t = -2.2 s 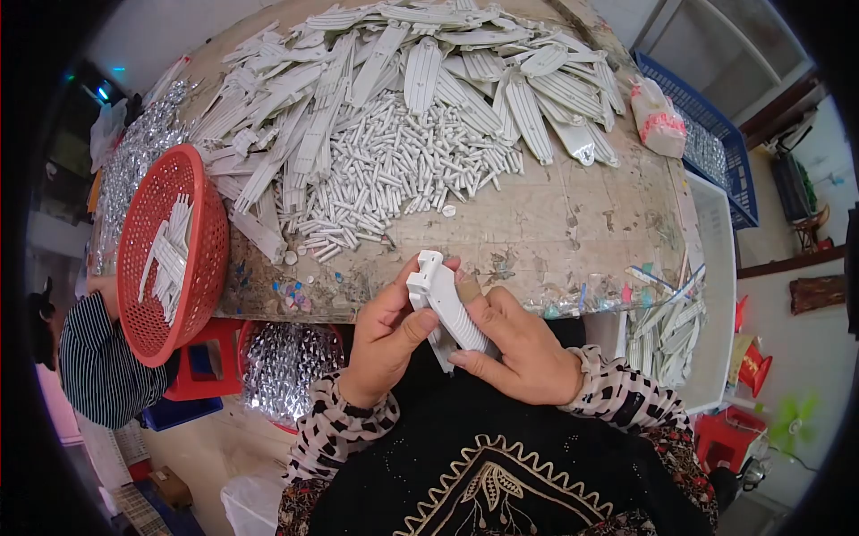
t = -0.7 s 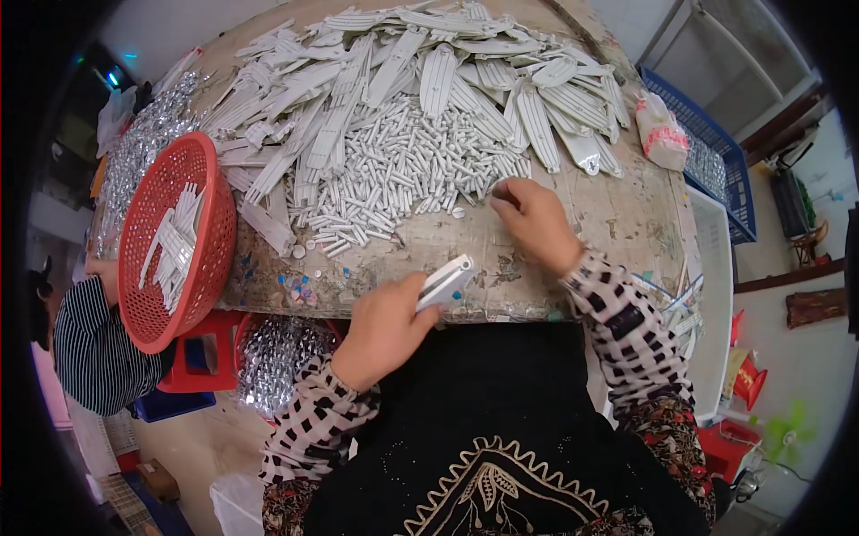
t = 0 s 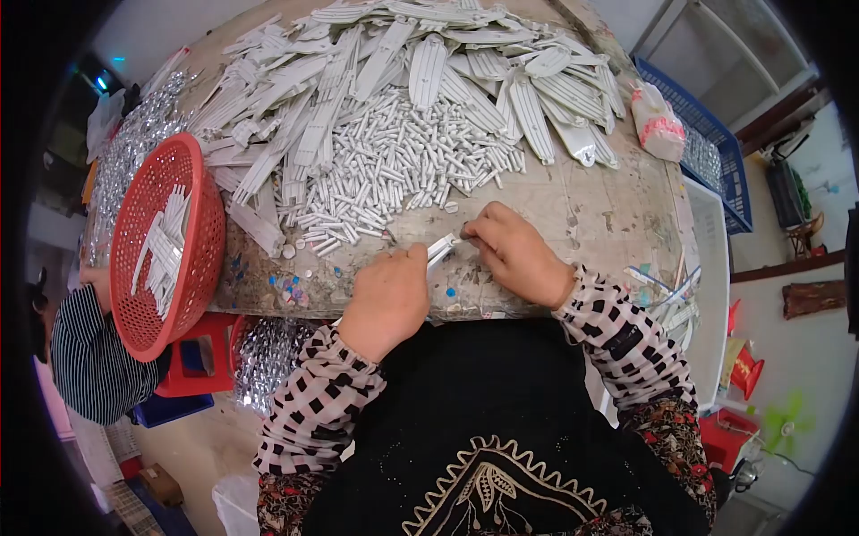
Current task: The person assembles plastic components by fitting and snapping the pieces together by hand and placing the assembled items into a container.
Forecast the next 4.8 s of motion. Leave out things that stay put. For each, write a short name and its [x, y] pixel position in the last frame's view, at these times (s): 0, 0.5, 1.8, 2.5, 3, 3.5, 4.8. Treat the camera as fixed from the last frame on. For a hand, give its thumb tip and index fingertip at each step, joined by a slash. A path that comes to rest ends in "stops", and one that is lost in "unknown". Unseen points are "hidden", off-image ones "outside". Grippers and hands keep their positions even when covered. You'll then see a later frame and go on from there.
white hinged plastic clip: [435, 253] hidden [495, 255] [851, 309] [758, 288] [649, 266] [147, 264]
left hand: [415, 280]/[412, 266] [413, 277]/[413, 268] [508, 253]/[504, 232] [489, 258]/[504, 262] [488, 258]/[505, 262] [485, 265]/[503, 265] [259, 246]/[274, 220]
right hand: [483, 245]/[469, 232] [443, 249]/[436, 232] [518, 317]/[514, 300] [789, 316]/[774, 311] [703, 295]/[706, 292] [641, 301]/[623, 287] [481, 318]/[478, 311]

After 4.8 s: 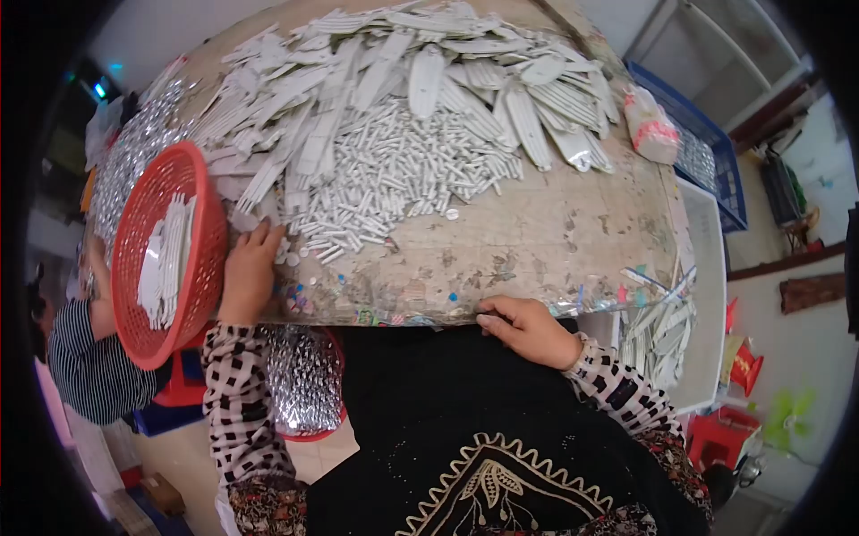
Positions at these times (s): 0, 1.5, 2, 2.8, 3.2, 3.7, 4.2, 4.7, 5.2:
white ribbed plastic strip: [255, 230] [388, 329] [432, 315] [431, 305] [432, 304] [439, 316] [428, 310] [473, 316] [493, 328]
white curved plastic cover: [572, 146] [575, 153] [570, 203] [478, 295] [487, 284] [467, 305] [442, 292] [488, 330] [504, 342]
left hand: [263, 254]/[278, 228] [386, 303]/[411, 295] [413, 272]/[455, 265] [450, 284]/[449, 242] [415, 276]/[439, 246] [443, 307]/[439, 247] [436, 281]/[440, 251] [491, 338]/[474, 270] [504, 360]/[500, 312]
right hand: [483, 321]/[480, 314] [581, 190]/[588, 166] [566, 224]/[582, 195] [493, 339]/[484, 286] [502, 342]/[495, 281] [472, 358]/[472, 288] [446, 350]/[453, 278] [510, 317]/[499, 275] [528, 326]/[524, 312]

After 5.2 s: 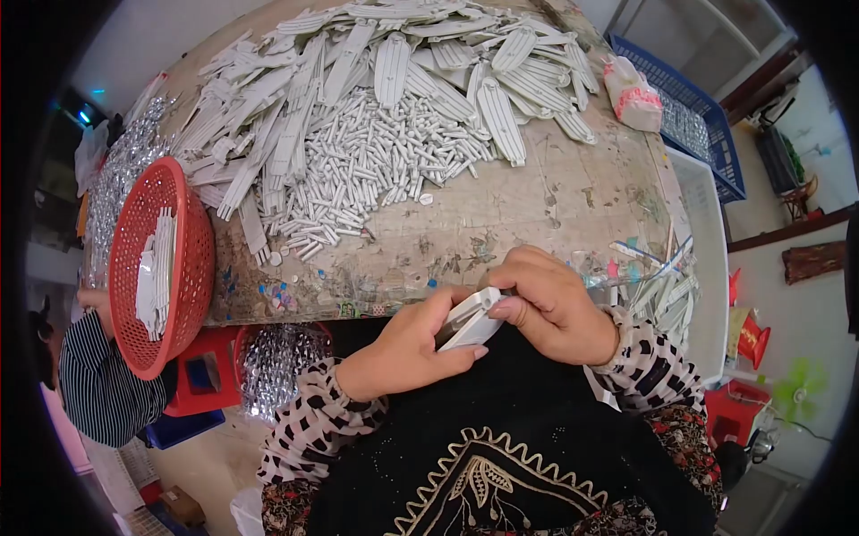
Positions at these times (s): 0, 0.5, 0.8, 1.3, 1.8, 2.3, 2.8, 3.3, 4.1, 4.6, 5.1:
white ribbed plastic strip: [460, 312] [386, 270] [357, 253] [377, 247] [382, 241] hidden hidden hidden hidden hidden hidden
white curved plastic cover: [474, 327] [396, 294] [368, 264] [381, 255] [386, 247] [378, 256] [382, 255] [402, 244] [794, 196] [647, 189] [390, 252]
small white plastic pin: hidden hidden hidden hidden [404, 224] [389, 212] [370, 197] [348, 179] hidden hidden hidden
left hand: [478, 346]/[471, 295] [404, 305]/[405, 284] [367, 279]/[359, 269] [367, 273]/[358, 259] [368, 269]/[361, 255] [365, 269]/[359, 261] [369, 272]/[362, 262] [403, 229]/[409, 214] [463, 240]/[484, 244] [476, 243]/[496, 244] [383, 283]/[364, 249]
right hand: [495, 309]/[490, 293] [475, 220]/[470, 204] [432, 196]/[424, 188] [432, 204]/[423, 194] [421, 230]/[414, 219] [390, 237]/[396, 230] [353, 197]/[367, 203] [429, 276]/[420, 272] [759, 269]/[745, 263] [631, 271]/[628, 266] [475, 274]/[471, 268]

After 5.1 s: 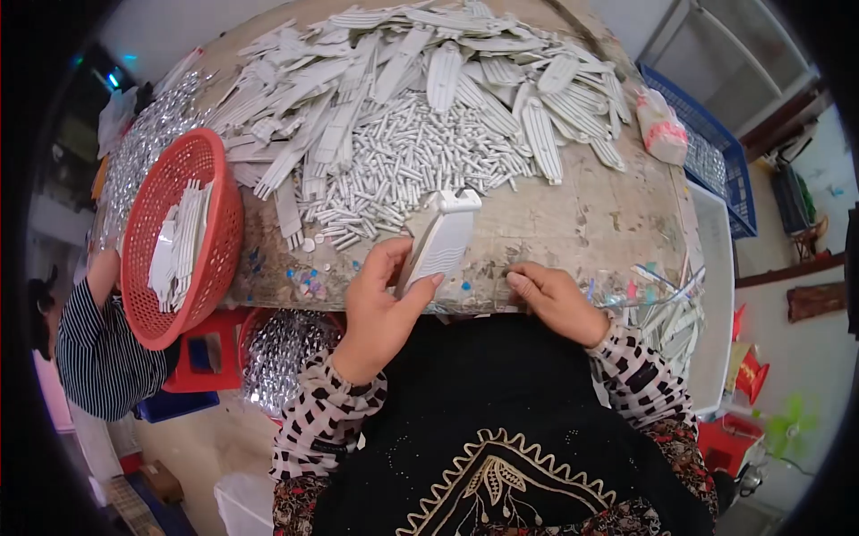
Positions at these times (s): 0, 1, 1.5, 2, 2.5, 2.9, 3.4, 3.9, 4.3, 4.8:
white curved plastic cover: [440, 249] [165, 264] [165, 264] [165, 264] [165, 264] [165, 264] hidden hidden hidden hidden
white curved plastic cover: [541, 139] [558, 150] [479, 261] [551, 237] [548, 249] [499, 243] [512, 241] [490, 272] [491, 290] [478, 300]
white ribbed plastic strip: [289, 214] [289, 214] [289, 214] [289, 214] [277, 210] [381, 281] [427, 304] [460, 286] [466, 292] [460, 298]
left hand: [433, 278]/[417, 243] [397, 270]/[396, 236] [455, 277]/[465, 248] [336, 225]/[320, 207] [281, 225]/[265, 211] [338, 304]/[364, 271] [421, 252]/[463, 260] [459, 269]/[461, 222] [473, 292]/[474, 231] [470, 306]/[461, 239]
right hand: [513, 280]/[507, 275] [574, 179]/[576, 167] [520, 279]/[522, 219] [555, 239]/[532, 234] [545, 252]/[533, 247] [510, 241]/[479, 231] [509, 284]/[493, 228] [494, 328]/[499, 249] [488, 348]/[502, 262] [480, 353]/[483, 271]

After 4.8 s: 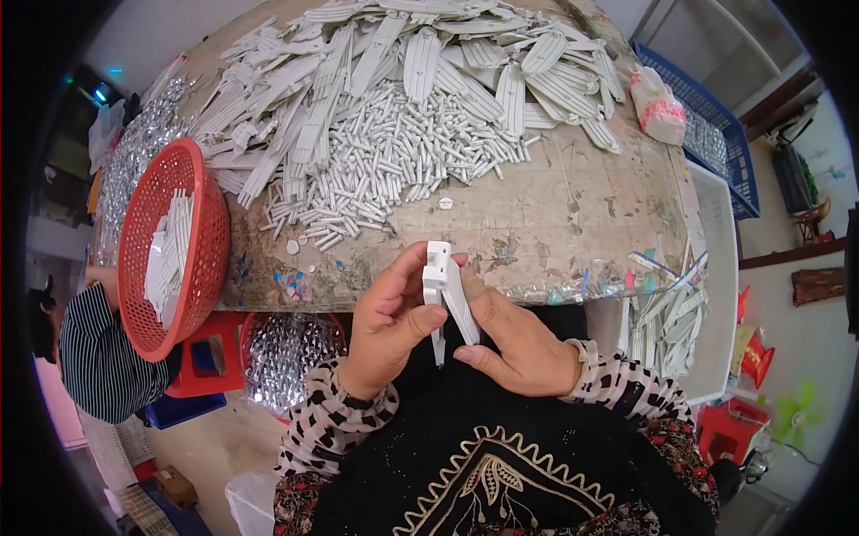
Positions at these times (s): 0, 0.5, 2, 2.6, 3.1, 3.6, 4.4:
white curved plastic cover: [459, 300] [445, 286] [451, 258] [453, 258] [451, 258] [453, 264] [465, 234]
white ribbed plastic strip: [435, 303] [427, 284] [448, 250] [449, 245] [448, 248] [446, 255] hidden
small white plastic pin: hidden hidden [522, 183] [478, 220] hidden hidden [421, 165]
left hand: [441, 314]/[434, 239] [450, 286]/[452, 246] [426, 278]/[426, 261] [427, 276]/[428, 256] [430, 284]/[431, 252] [430, 285]/[435, 256] [494, 233]/[479, 205]
right hand: [462, 357]/[461, 271] [458, 343]/[471, 249] [536, 187]/[532, 169] [474, 229]/[473, 215] [474, 242]/[473, 230] [422, 205]/[434, 211] [488, 302]/[471, 292]

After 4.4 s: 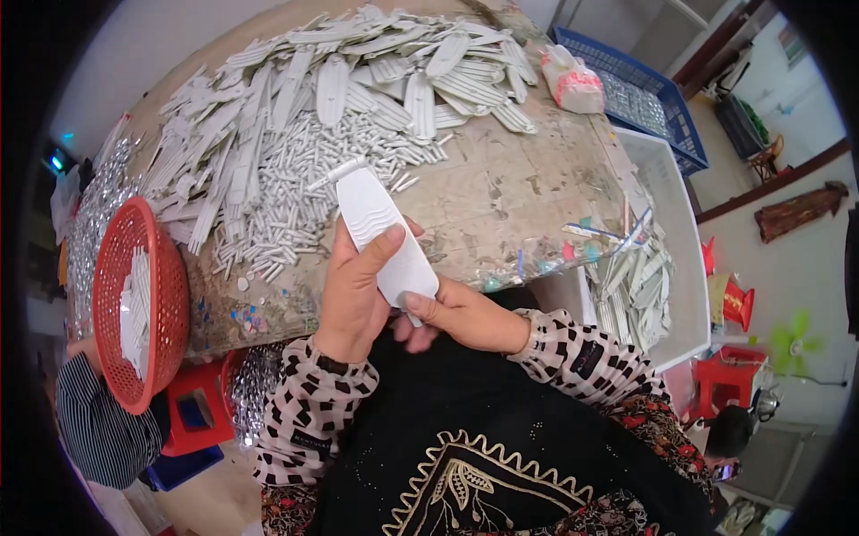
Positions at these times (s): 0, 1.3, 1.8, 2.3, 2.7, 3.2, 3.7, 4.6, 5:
white curved plastic cover: [385, 239] [721, 161] [391, 247] [140, 280] [118, 319] [118, 299] stops
white curved plastic cover: [420, 106] [420, 106] [420, 106] [420, 106] [416, 98] [435, 113] [470, 177] stops
white ribbed plastic strip: hidden hidden hidden hidden hidden hidden [241, 173] [236, 180] [236, 204]
left hand: [392, 227]/[382, 207] [425, 261]/[435, 255] [390, 272]/[382, 240] [162, 313]/[129, 288] [114, 328]/[88, 310] [245, 247]/[240, 228] [251, 209]/[238, 196] [240, 220]/[230, 216] [230, 257]/[224, 248]
right hand: [407, 295]/[396, 291] [659, 226]/[655, 216] [418, 291]/[406, 315] [403, 218]/[403, 214] [418, 131]/[423, 118] [437, 131]/[450, 116] [485, 193]/[487, 171] stops

